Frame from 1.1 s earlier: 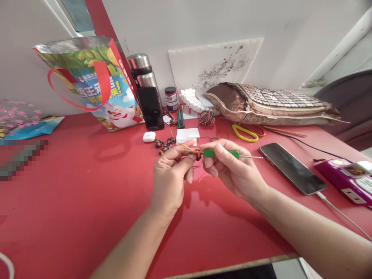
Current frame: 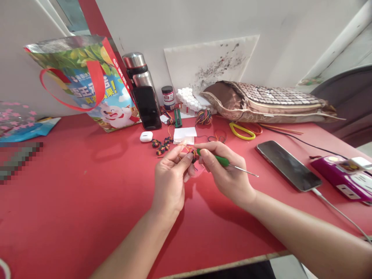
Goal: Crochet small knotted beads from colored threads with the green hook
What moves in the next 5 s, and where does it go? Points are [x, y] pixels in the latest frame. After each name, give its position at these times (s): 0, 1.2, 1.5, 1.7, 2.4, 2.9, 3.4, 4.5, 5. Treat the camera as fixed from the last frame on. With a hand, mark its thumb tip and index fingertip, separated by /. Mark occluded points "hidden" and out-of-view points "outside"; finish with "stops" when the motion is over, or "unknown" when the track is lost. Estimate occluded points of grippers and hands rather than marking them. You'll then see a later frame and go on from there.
green-handled crochet hook: [214, 157] [217, 150] [216, 151] [215, 151] [220, 148] [230, 146] [223, 146] [218, 154] [213, 147]
left hand: [199, 151]/[196, 148] [195, 152]/[191, 145] [194, 155]/[191, 147] [191, 155]/[189, 145] [192, 154]/[186, 136] [191, 158]/[189, 139] [200, 157]/[196, 137] [196, 148]/[186, 134] [200, 155]/[198, 141]
right hand: [202, 150]/[195, 150] [210, 140]/[198, 145] [210, 141]/[197, 145] [209, 141]/[198, 146] [214, 137]/[203, 147] [219, 135]/[212, 147] [214, 134]/[205, 144] [210, 148]/[197, 146] [212, 132]/[199, 146]

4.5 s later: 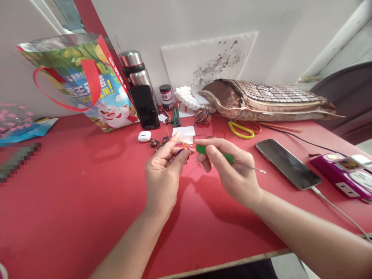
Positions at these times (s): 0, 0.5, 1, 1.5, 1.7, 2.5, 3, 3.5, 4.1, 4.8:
green-handled crochet hook: [215, 154] [210, 146] [226, 147] [230, 144] [230, 144] [230, 146] [225, 166] [207, 179] [226, 158] [224, 156]
multicolored crochet piece with trailing thread: [185, 152] [190, 156] [199, 165] [198, 164] [197, 164] [194, 162] [187, 158] [180, 152] [186, 157] [185, 157]
left hand: [193, 148]/[183, 133] [197, 155]/[195, 141] [208, 166]/[206, 145] [207, 165]/[203, 144] [205, 164]/[202, 143] [200, 165]/[199, 143] [193, 156]/[192, 144] [189, 153]/[186, 134] [192, 156]/[192, 138] [191, 156]/[193, 141]
right hand: [207, 147]/[194, 146] [209, 131]/[196, 146] [216, 129]/[213, 154] [219, 127]/[214, 150] [216, 127]/[215, 149] [214, 129]/[213, 150] [201, 160]/[197, 164] [188, 170]/[182, 159] [204, 154]/[204, 164] [204, 151]/[208, 164]

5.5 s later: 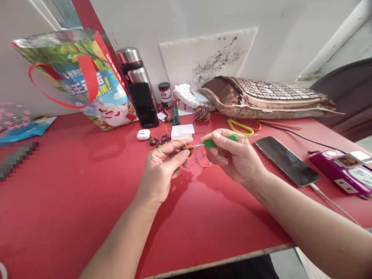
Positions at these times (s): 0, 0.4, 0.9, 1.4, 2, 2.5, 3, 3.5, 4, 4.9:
green-handled crochet hook: [220, 142] [219, 141] [217, 144] [211, 142] [213, 146] [209, 145] [208, 145] [212, 150] [206, 149] [209, 145]
multicolored crochet piece with trailing thread: [187, 150] [191, 151] [195, 152] [191, 150] [192, 153] [187, 152] [189, 152] [190, 156] [186, 155] [188, 151]
left hand: [194, 151]/[193, 142] [195, 150]/[193, 149] [197, 152]/[198, 147] [196, 150]/[197, 146] [192, 149]/[198, 146] [193, 146]/[192, 146] [193, 149]/[191, 144] [193, 153]/[193, 145] [190, 152]/[186, 138] [192, 150]/[188, 140]
right hand: [210, 132]/[204, 142] [209, 132]/[203, 140] [208, 135]/[201, 143] [205, 135]/[195, 139] [207, 140]/[196, 144] [203, 136]/[194, 141] [203, 134]/[192, 143] [206, 141]/[194, 149] [202, 141]/[191, 144] [205, 138]/[193, 142]

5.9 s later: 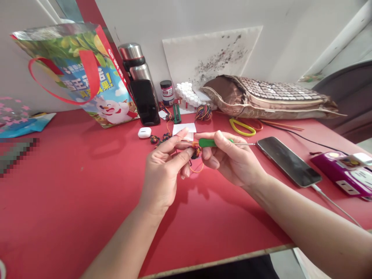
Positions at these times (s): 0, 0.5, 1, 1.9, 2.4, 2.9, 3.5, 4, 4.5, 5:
green-handled crochet hook: [216, 143] [216, 142] [212, 152] [220, 142] [223, 140] [228, 138] [230, 138] [226, 139] [213, 140] [210, 143]
multicolored crochet piece with trailing thread: [195, 151] [194, 151] [192, 151] [186, 150] [185, 150] [186, 152] [187, 154] [191, 156] [190, 148] [192, 152]
left hand: [198, 149]/[192, 129] [196, 146]/[190, 129] [199, 146]/[192, 135] [192, 148]/[183, 129] [191, 146]/[182, 129] [193, 150]/[186, 147] [195, 154]/[187, 133] [199, 154]/[191, 134] [193, 145]/[189, 130] [195, 145]/[190, 134]
right hand: [215, 132]/[200, 137] [215, 131]/[198, 139] [207, 147]/[193, 140] [213, 135]/[200, 140] [213, 134]/[205, 140] [216, 132]/[211, 136] [220, 133]/[213, 138] [217, 135]/[211, 138] [210, 131]/[199, 135] [207, 136]/[196, 138]

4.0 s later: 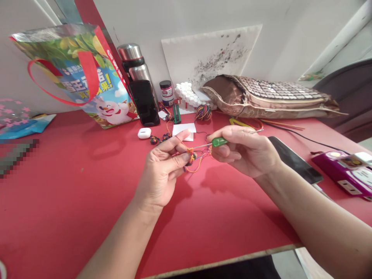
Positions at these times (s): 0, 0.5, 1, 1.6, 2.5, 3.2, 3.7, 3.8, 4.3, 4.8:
green-handled crochet hook: [226, 139] [213, 141] [210, 144] [207, 146] [207, 147] [214, 145] [211, 153] [210, 153] [215, 145] [225, 141]
multicolored crochet piece with trailing thread: [191, 157] [189, 149] [191, 153] [190, 153] [189, 153] [190, 151] [192, 152] [191, 150] [194, 157] [205, 168]
left hand: [198, 155]/[191, 135] [193, 146]/[189, 130] [194, 146]/[190, 134] [195, 145]/[178, 125] [194, 147]/[173, 124] [193, 146]/[168, 121] [198, 146]/[169, 120] [198, 145]/[168, 121] [202, 153]/[182, 125] [214, 163]/[195, 132]
right hand: [216, 135]/[210, 139] [210, 132]/[198, 135] [206, 137]/[196, 139] [205, 138]/[192, 138] [208, 137]/[192, 137] [207, 141]/[195, 142] [202, 153]/[190, 145] [201, 152]/[190, 143] [210, 135]/[199, 142] [215, 125]/[211, 149]

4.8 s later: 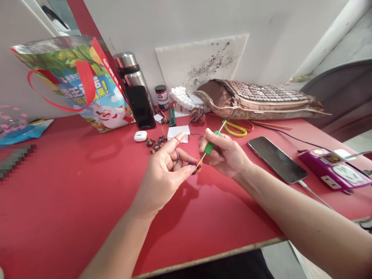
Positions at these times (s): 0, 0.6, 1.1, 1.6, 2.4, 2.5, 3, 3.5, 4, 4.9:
green-handled crochet hook: [213, 143] [216, 139] [220, 139] [217, 150] [218, 143] [218, 144] [216, 154] [208, 166] [204, 171] [206, 172]
multicolored crochet piece with trailing thread: [196, 168] [194, 166] [192, 164] [188, 162] [189, 163] [189, 162] [188, 161] [178, 155] stops
left hand: [203, 163]/[188, 134] [197, 161]/[184, 135] [196, 159]/[183, 136] [194, 157]/[177, 135] [194, 158]/[177, 137] [194, 158]/[177, 137] [192, 156]/[174, 139] [180, 153]/[175, 137] [181, 151]/[168, 134] [183, 150]/[162, 126]
right hand: [203, 128]/[201, 151] [209, 121]/[206, 146] [210, 122]/[207, 147] [204, 139]/[205, 160] [207, 130]/[203, 151] [206, 131]/[202, 152] [203, 145]/[203, 163] [190, 162]/[177, 156] [188, 164]/[175, 155] [190, 163]/[179, 160]

